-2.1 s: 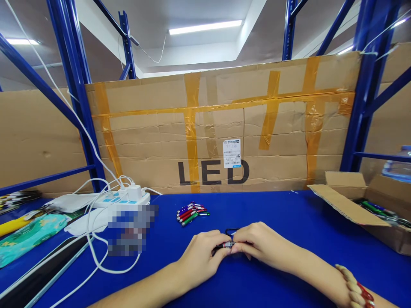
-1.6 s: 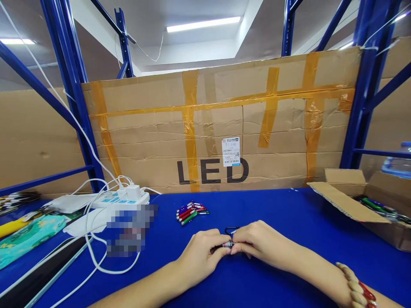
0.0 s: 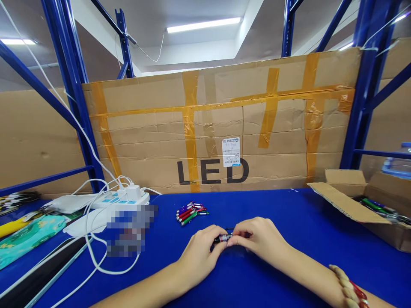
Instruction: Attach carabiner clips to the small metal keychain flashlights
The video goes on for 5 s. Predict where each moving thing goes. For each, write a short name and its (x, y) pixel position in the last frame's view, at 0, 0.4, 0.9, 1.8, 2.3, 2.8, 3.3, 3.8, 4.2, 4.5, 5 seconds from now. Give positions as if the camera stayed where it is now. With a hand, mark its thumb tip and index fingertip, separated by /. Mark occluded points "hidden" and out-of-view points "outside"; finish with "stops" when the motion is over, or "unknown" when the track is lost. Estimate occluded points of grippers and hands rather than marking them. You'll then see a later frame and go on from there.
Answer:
black mini flashlight with silver end: (222, 239) (221, 237) (222, 235) (221, 230) (224, 235) (225, 240) stops
left hand: (229, 240)/(232, 243) (229, 239)/(233, 238) (226, 236)/(230, 240) (227, 230)/(229, 240) (230, 237)/(233, 245) (229, 242)/(234, 247) stops
right hand: (225, 236)/(234, 244) (225, 235)/(232, 239) (225, 233)/(230, 231) (225, 233)/(228, 230) (226, 235)/(231, 234) (227, 240)/(232, 239) stops

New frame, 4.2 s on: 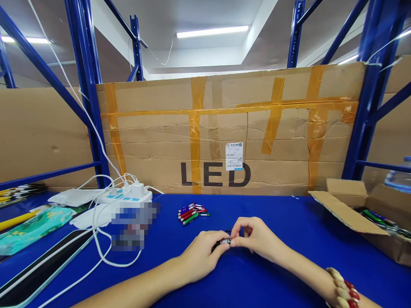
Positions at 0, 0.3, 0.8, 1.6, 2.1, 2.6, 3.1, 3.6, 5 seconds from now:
black mini flashlight with silver end: (225, 241) (225, 241) (225, 240) (227, 238) (228, 251) (227, 248) (228, 242) (221, 232) (223, 237)
left hand: (231, 243)/(236, 248) (231, 243)/(234, 248) (230, 242)/(236, 249) (229, 241)/(233, 248) (229, 254)/(233, 260) (230, 252)/(235, 261) (231, 246)/(235, 253) (225, 233)/(230, 238) (225, 240)/(231, 244)
right hand: (227, 243)/(232, 241) (228, 243)/(232, 241) (227, 240)/(233, 242) (228, 242)/(236, 242) (230, 248)/(238, 265) (225, 245)/(239, 266) (228, 237)/(238, 258) (226, 232)/(227, 230) (226, 234)/(228, 240)

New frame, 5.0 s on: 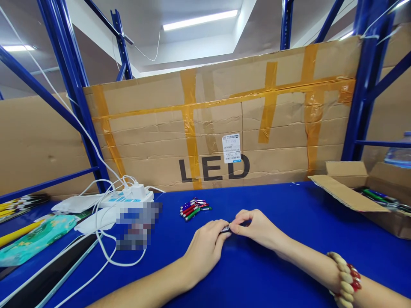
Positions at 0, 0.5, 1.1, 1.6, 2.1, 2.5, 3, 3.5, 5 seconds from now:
black mini flashlight with silver end: (225, 229) (225, 223) (228, 224) (226, 225) (224, 223) (221, 222) (217, 220) (217, 220) (224, 224)
small silver key ring connector: (229, 225) (231, 219) (232, 222) (229, 221) (226, 220) (226, 219) (227, 218) (225, 217) (230, 211)
left hand: (228, 231)/(233, 235) (229, 229)/(233, 228) (229, 227)/(231, 239) (229, 225)/(229, 239) (228, 221)/(228, 236) (227, 222)/(228, 236) (225, 219)/(222, 227) (226, 219)/(221, 231) (229, 228)/(229, 229)
right hand: (228, 226)/(231, 231) (228, 222)/(233, 227) (229, 224)/(233, 226) (226, 222)/(231, 229) (227, 220)/(226, 227) (227, 222)/(230, 228) (227, 215)/(228, 223) (226, 214)/(227, 222) (228, 208)/(232, 217)

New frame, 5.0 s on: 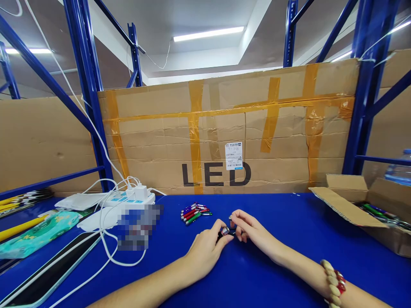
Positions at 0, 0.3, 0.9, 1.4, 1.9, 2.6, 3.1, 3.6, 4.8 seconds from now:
black mini flashlight with silver end: (224, 230) (223, 228) (224, 227) (224, 229) (217, 222) (226, 228) (233, 242) stops
small silver key ring connector: (231, 217) (227, 222) (229, 222) (228, 223) (231, 217) (231, 226) (238, 242) stops
left hand: (229, 234)/(229, 236) (227, 232)/(226, 237) (228, 230)/(229, 238) (229, 231)/(230, 239) (222, 223)/(224, 229) (226, 230)/(233, 231) (230, 244)/(237, 246) stops
right hand: (230, 214)/(233, 223) (227, 223)/(232, 228) (228, 220)/(230, 225) (227, 221)/(226, 224) (233, 215)/(233, 216) (233, 225)/(235, 228) (236, 242)/(239, 243) stops

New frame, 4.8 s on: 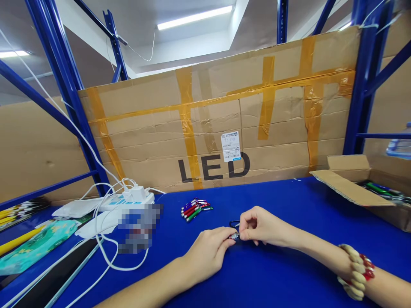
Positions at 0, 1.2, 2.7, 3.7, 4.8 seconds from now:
black mini flashlight with silver end: (234, 235) (225, 220) (235, 238) (231, 235) (232, 239)
small silver key ring connector: (238, 234) (231, 220) (241, 237) (236, 233) (238, 238)
left hand: (232, 238)/(241, 241) (225, 224)/(231, 221) (231, 241)/(237, 241) (230, 239)/(235, 242) (232, 242)/(238, 245)
right hand: (236, 236)/(243, 237) (232, 223)/(232, 218) (237, 240)/(241, 237) (234, 236)/(244, 241) (238, 235)/(244, 251)

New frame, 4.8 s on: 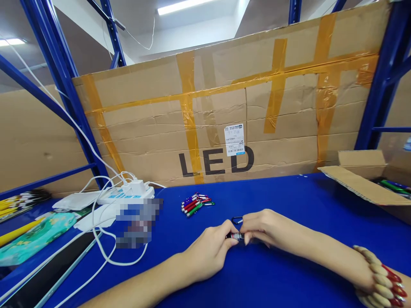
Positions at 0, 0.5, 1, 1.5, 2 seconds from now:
black mini flashlight with silver end: (234, 236) (234, 234) (232, 229) (225, 222) (222, 213)
small silver key ring connector: (241, 235) (238, 231) (237, 224) (230, 217) hidden
left hand: (235, 240)/(240, 242) (234, 238)/(239, 243) (235, 231)/(239, 232) (233, 227)/(236, 225) (229, 214)/(229, 213)
right hand: (241, 233)/(247, 249) (233, 233)/(252, 252) (234, 224)/(247, 244) (232, 216)/(236, 221) (255, 203)/(258, 206)

